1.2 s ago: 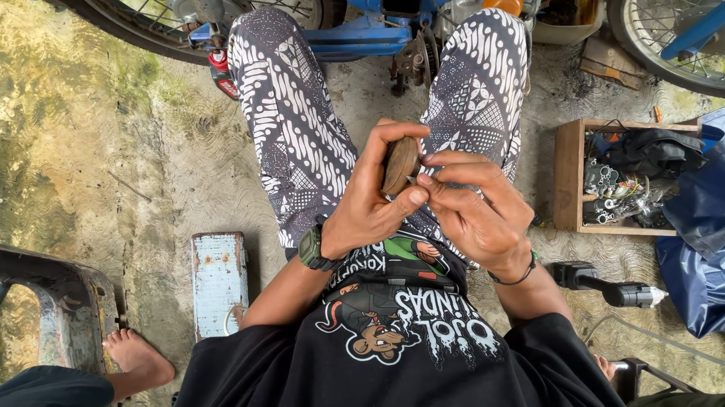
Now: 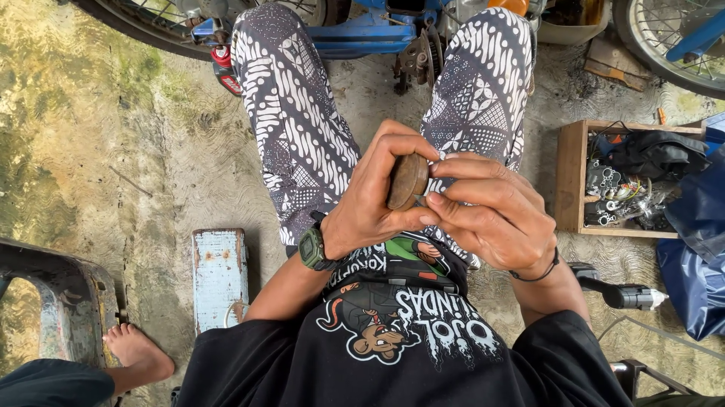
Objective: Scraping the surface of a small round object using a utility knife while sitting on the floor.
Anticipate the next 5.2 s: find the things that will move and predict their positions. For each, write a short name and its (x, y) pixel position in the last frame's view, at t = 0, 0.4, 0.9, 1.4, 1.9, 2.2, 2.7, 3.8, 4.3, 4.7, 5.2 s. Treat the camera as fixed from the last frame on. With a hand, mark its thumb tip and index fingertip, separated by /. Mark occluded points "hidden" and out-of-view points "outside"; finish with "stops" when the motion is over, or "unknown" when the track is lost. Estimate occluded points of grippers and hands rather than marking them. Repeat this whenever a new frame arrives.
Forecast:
small round brown disc: (408, 182) (407, 190) (403, 185) (399, 174) (399, 168) (398, 167) (404, 161) (406, 175) stops
utility knife: (424, 201) (425, 205) (424, 199) (426, 157) (417, 159) (417, 162) (418, 157) (421, 179) (423, 175) (421, 178) (419, 180)
left hand: (438, 220)/(434, 151) (435, 220)/(434, 163) (435, 213)/(434, 157) (431, 190)/(418, 142) (381, 171)/(408, 143) (384, 151)/(407, 134) (396, 131)/(422, 130) (398, 140)/(422, 146) stops
right hand: (430, 200)/(433, 199) (437, 201)/(435, 204) (432, 198)/(432, 196) (440, 158)/(430, 147) (432, 162)/(423, 157) (429, 167)/(423, 163) (432, 162)/(425, 158) (429, 180)/(431, 185) (432, 177)/(433, 181) (429, 179)/(432, 184) (425, 184)/(431, 191)

